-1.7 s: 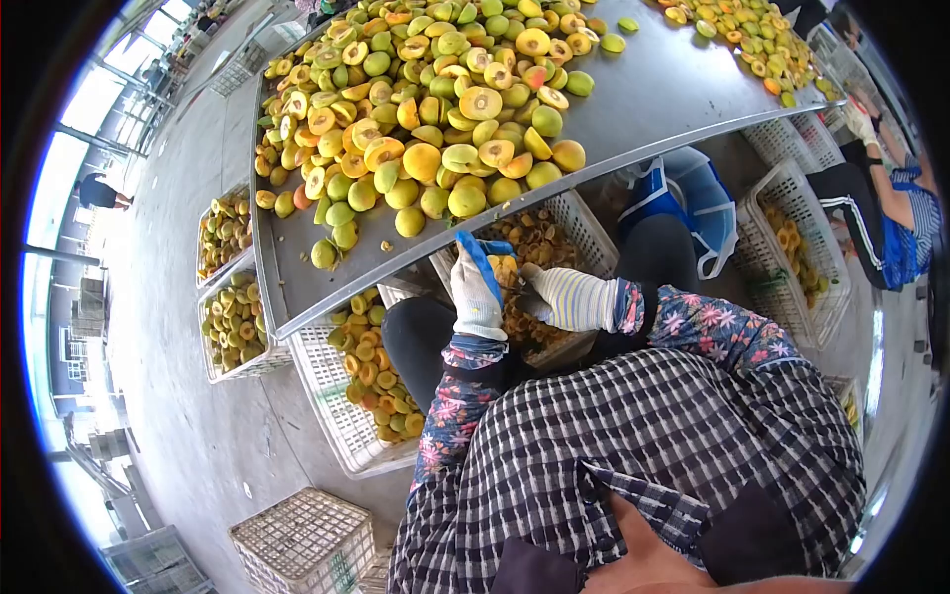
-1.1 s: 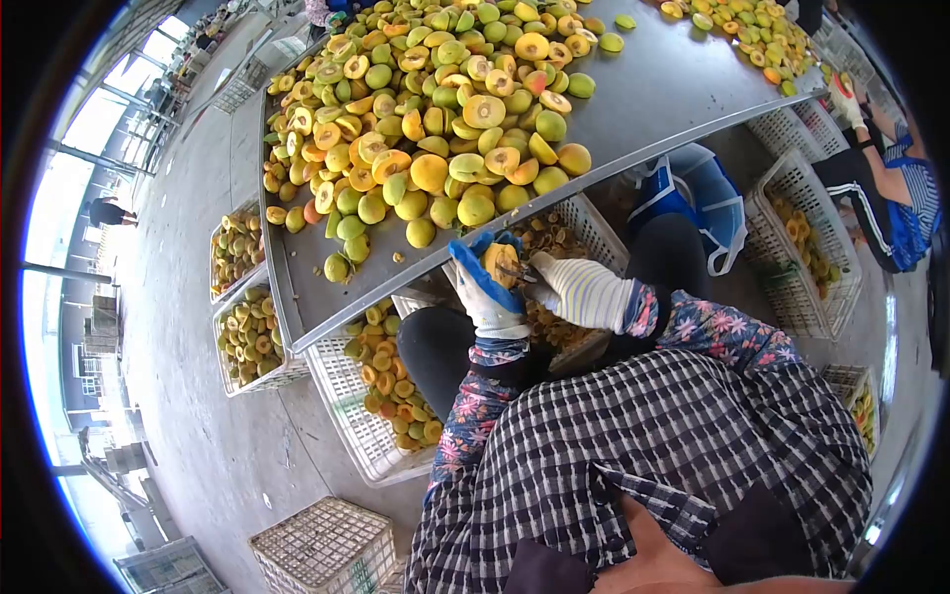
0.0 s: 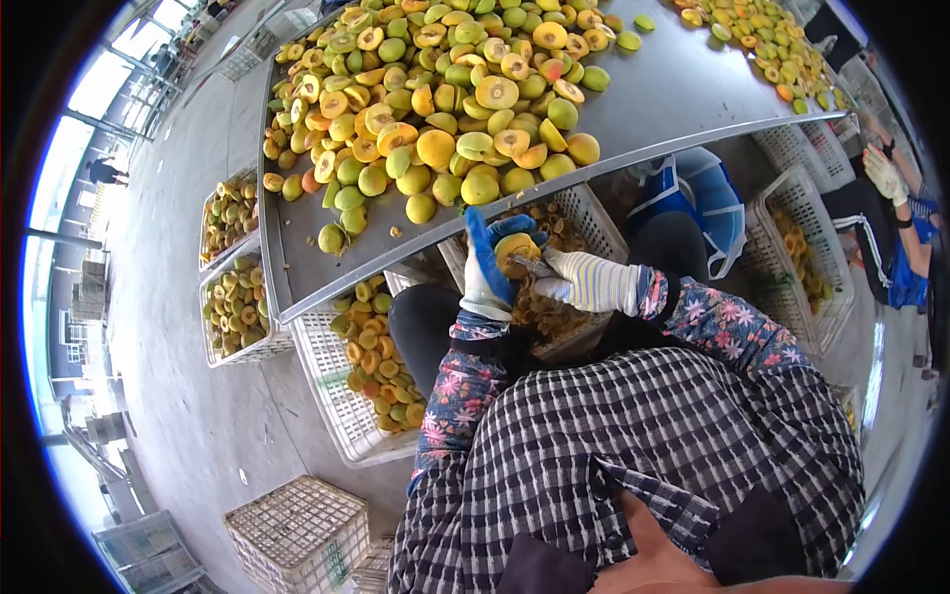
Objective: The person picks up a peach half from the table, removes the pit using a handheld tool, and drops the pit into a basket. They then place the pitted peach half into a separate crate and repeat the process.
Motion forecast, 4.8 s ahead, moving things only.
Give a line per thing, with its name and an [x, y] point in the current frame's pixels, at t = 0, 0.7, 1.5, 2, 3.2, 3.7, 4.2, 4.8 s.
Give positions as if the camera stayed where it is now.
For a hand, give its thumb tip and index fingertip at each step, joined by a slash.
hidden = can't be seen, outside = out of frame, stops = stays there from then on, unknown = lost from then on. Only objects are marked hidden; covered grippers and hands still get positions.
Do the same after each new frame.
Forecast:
metal pitting tool: [534, 269] [530, 276] [567, 288] [560, 267] [518, 258] [523, 263] [529, 262] [579, 255]
yellow peach half: [420, 208] [420, 208] [410, 190] [408, 181] [495, 240] [498, 250] [506, 251] [415, 266]
left hand: [475, 212]/[519, 219] [476, 206]/[513, 228] [426, 209]/[409, 190] [392, 178]/[401, 161] [428, 221]/[492, 207] [444, 217]/[504, 229] [441, 213]/[505, 223] [382, 236]/[412, 237]
right hand: [537, 288]/[536, 271] [531, 298]/[532, 301] [582, 311]/[565, 280] [573, 289]/[568, 265] [529, 276]/[532, 263] [529, 283]/[524, 299] [534, 277]/[534, 300] [592, 279]/[594, 267]

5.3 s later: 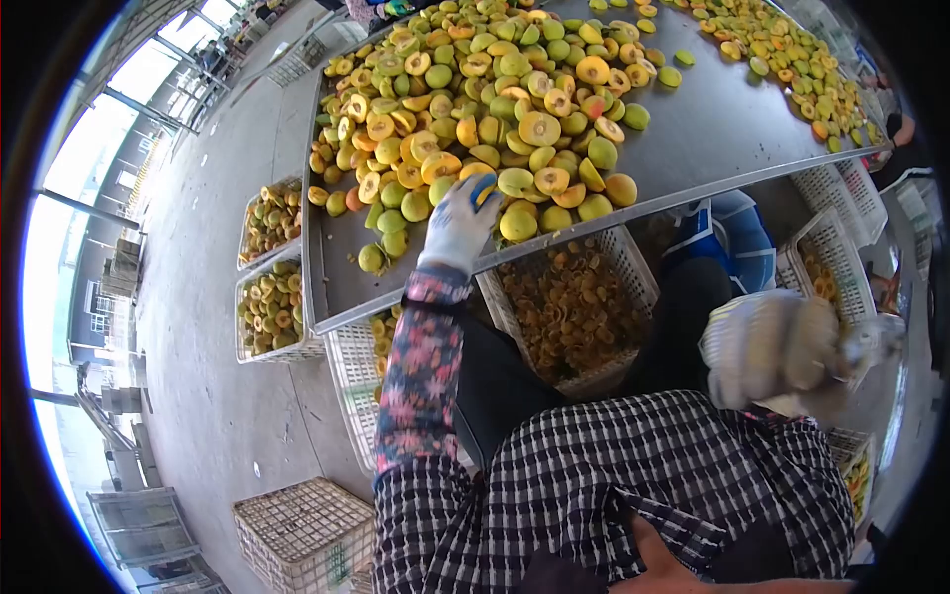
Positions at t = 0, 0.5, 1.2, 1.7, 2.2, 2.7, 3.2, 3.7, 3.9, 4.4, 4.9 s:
metal pitting tool: [868, 345] hidden hidden [566, 281] [559, 288] [565, 301] [574, 303] [567, 316] [581, 309] [576, 296] [588, 315]
yellow peach half: [515, 181] [511, 179] [520, 265] [539, 279] [540, 282] [548, 285] [557, 288] [569, 293] [571, 291] [535, 274] hidden
left hand: [500, 198]/[487, 179] [522, 174]/[512, 171] [483, 250]/[527, 240] [511, 268]/[537, 240] [501, 254]/[529, 245] [557, 279]/[549, 258] [537, 247]/[565, 263] [556, 247]/[570, 270] [550, 243]/[571, 267] [505, 244]/[532, 247] [367, 294]/[364, 289]
right hand: [831, 358]/[784, 367] [880, 431]/[860, 429] [805, 413]/[787, 401] [578, 307]/[585, 284] [578, 310]/[584, 287] [566, 334]/[563, 325] [573, 323]/[578, 331] [563, 336]/[561, 341] [578, 327]/[579, 343] [586, 333]/[575, 313] [595, 338]/[605, 322]

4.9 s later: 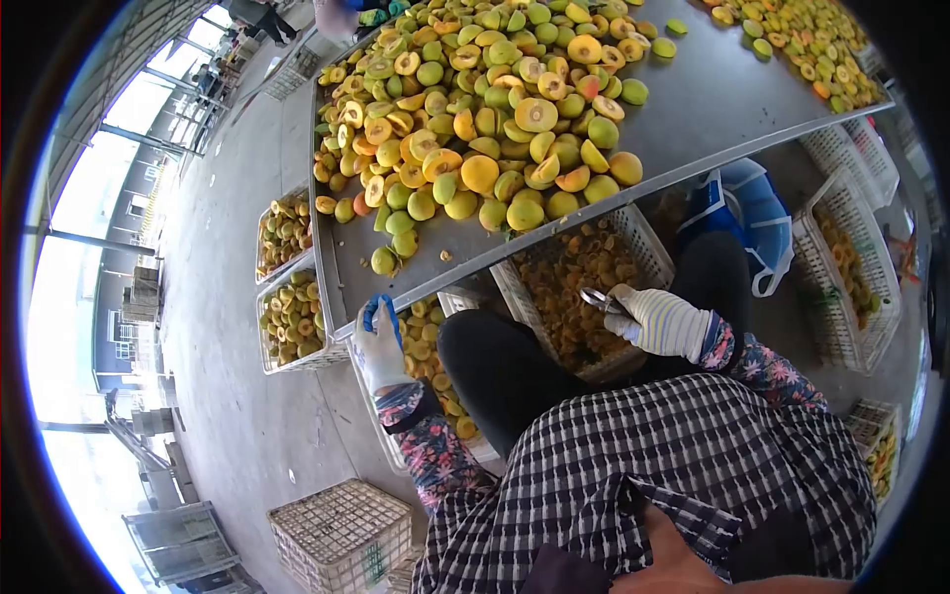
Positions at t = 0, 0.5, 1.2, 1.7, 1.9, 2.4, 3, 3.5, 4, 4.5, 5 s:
metal pitting tool: [601, 301] [610, 308] [545, 272] [570, 276] hidden hidden hidden [588, 279] [576, 280] [591, 279] [579, 292]
yellow-green peach half: [524, 214] [509, 200] [525, 268] [539, 279] [538, 277] [534, 272] [530, 265] [563, 261] [557, 265] [572, 268] [559, 277]
left hand: [380, 298]/[377, 294] [547, 205]/[518, 196] [476, 249]/[516, 230] [487, 252]/[532, 253] [495, 241]/[528, 237] [503, 252]/[498, 236] [511, 264]/[530, 258] [515, 244]/[559, 233] [517, 237]/[552, 237] [545, 232]/[567, 237] [524, 233]/[559, 249]
right hand: [609, 325]/[620, 308] [618, 325]/[594, 296] [562, 293]/[562, 269] [583, 303]/[577, 287] [559, 322]/[548, 309] [584, 288]/[565, 256] [581, 321]/[570, 314] [586, 308]/[575, 297] [579, 290]/[574, 287] [594, 301]/[577, 281] [587, 311]/[582, 286]

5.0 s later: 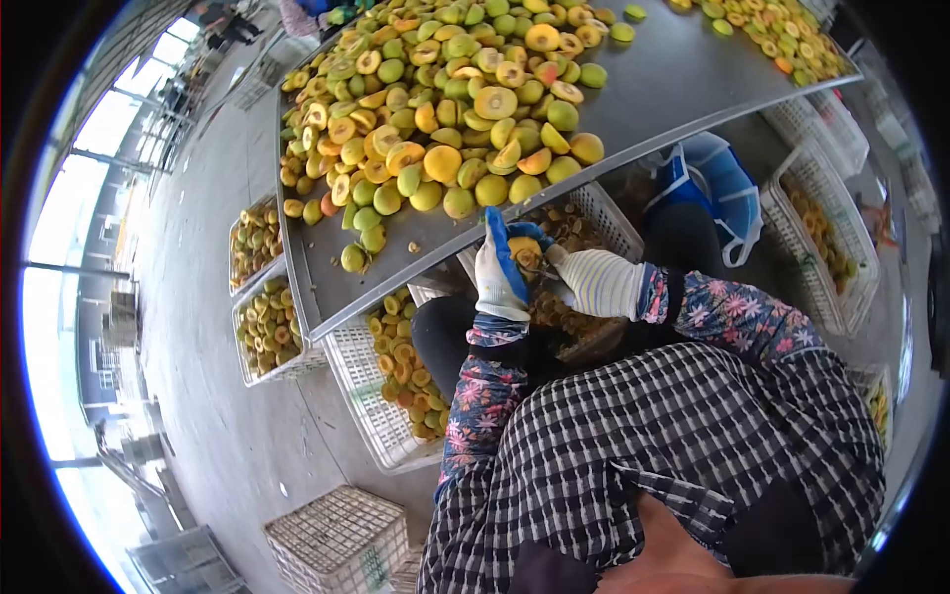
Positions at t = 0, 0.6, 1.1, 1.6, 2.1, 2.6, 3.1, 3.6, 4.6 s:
metal pitting tool: [546, 269] [544, 264] [563, 268] [577, 250] [560, 259] [554, 245] [528, 244] [531, 254] [520, 265]
yellow-green peach half: [524, 255] [532, 252] [536, 249] [415, 281] hidden hidden hidden hidden hidden
yellow-green peach half: [459, 202] [459, 202] [459, 202] [459, 202] [459, 196] [459, 210] [506, 235] [513, 248] [502, 255]
left hand: [487, 214]/[522, 228] [500, 209]/[532, 229] [507, 207]/[531, 215] [382, 250]/[405, 250] [474, 200]/[444, 185] [425, 208]/[454, 186] [463, 220]/[503, 206] [464, 225]/[511, 219] [444, 242]/[491, 229]
right hand: [555, 287]/[549, 263] [552, 272]/[568, 292] [562, 290]/[564, 298] [578, 273]/[582, 271] [564, 286]/[570, 280] [561, 270]/[559, 266] [542, 266]/[544, 240] [547, 270]/[546, 259] [526, 273]/[520, 288]

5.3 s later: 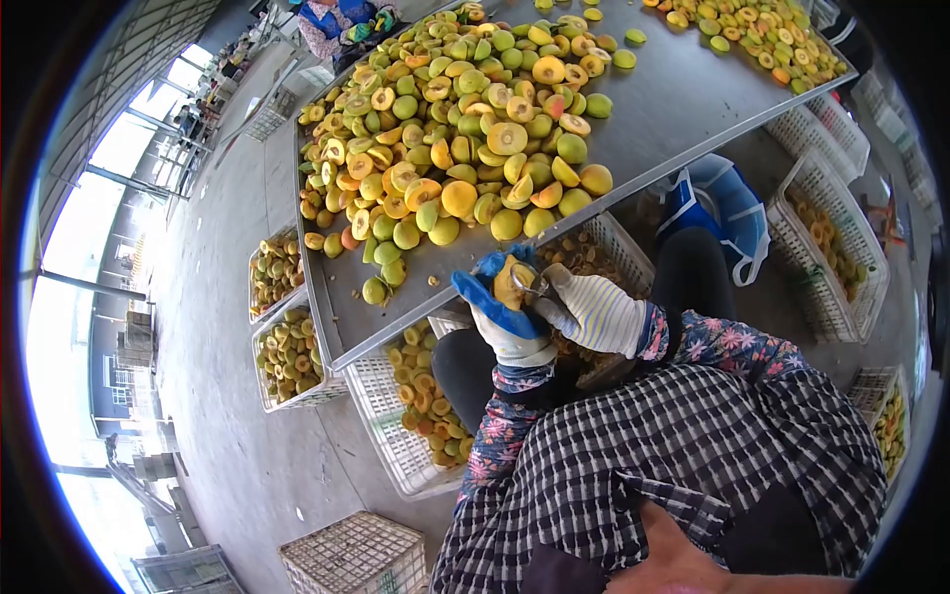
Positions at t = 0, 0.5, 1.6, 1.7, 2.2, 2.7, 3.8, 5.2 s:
metal pitting tool: [530, 284] [533, 300] [543, 298] [542, 297] [584, 295] [591, 283] [545, 257] [554, 290]
yellow-green peach half: [512, 284] [518, 290] [530, 290] [529, 287] [451, 313] hidden hidden hidden
green peach half: hidden hidden hidden hidden hidden hidden [515, 250] [534, 278]
large orange peach half: [459, 199] [459, 199] [459, 199] [459, 199] [459, 199] [457, 197] [470, 245] [470, 245]
left hand: [470, 282]/[503, 260] [474, 279]/[505, 270] [489, 250]/[526, 261] [485, 250]/[524, 262] [404, 297]/[426, 289] [476, 216]/[463, 201] [474, 242]/[506, 225] [500, 249]/[523, 240]
right hand: [541, 309]/[549, 287] [541, 312]/[536, 319] [548, 305]/[555, 331] [548, 302]/[555, 329] [594, 309]/[595, 289] [616, 304]/[590, 284] [560, 282]/[564, 256] [561, 309]/[565, 290]

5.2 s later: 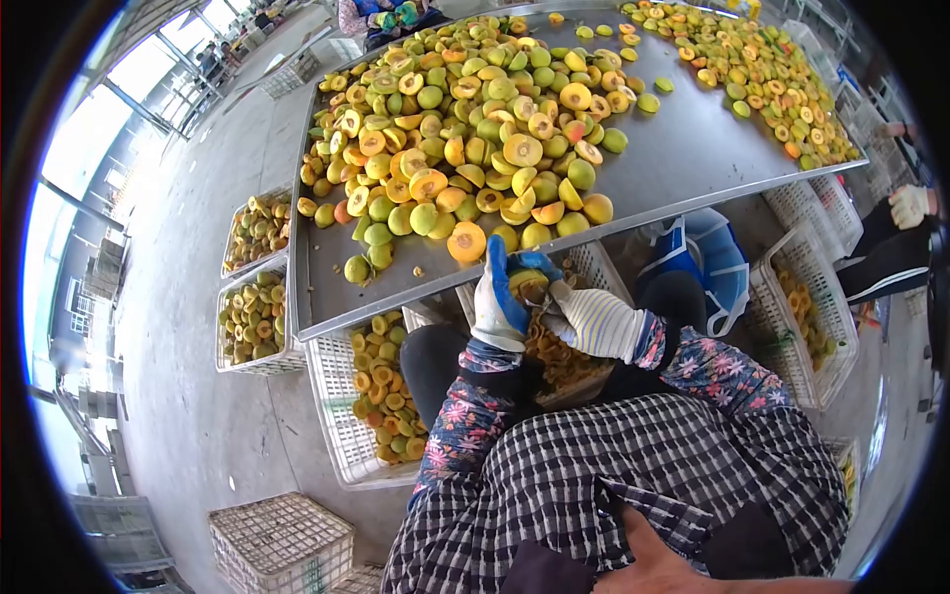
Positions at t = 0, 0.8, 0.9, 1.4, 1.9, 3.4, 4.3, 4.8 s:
metal pitting tool: [545, 301] [547, 302] [548, 310] [564, 301] [585, 315] [546, 278] [541, 288] [544, 294]
large orange peach half: [466, 242] [466, 242] [466, 242] [466, 242] [466, 242] [529, 265] [536, 266] [539, 269]
left hand: [502, 250]/[524, 247] [506, 240]/[536, 256] [514, 242]/[542, 262] [511, 240]/[542, 255] [389, 280]/[394, 279] [494, 239]/[515, 234] [540, 260]/[531, 243] [517, 236]/[539, 246]
right hand: [548, 321]/[554, 303] [550, 322]/[555, 306] [548, 328]/[552, 315] [573, 310]/[568, 341] [595, 333]/[599, 323] [555, 302]/[566, 281] [546, 311]/[542, 306] [550, 310]/[551, 302]

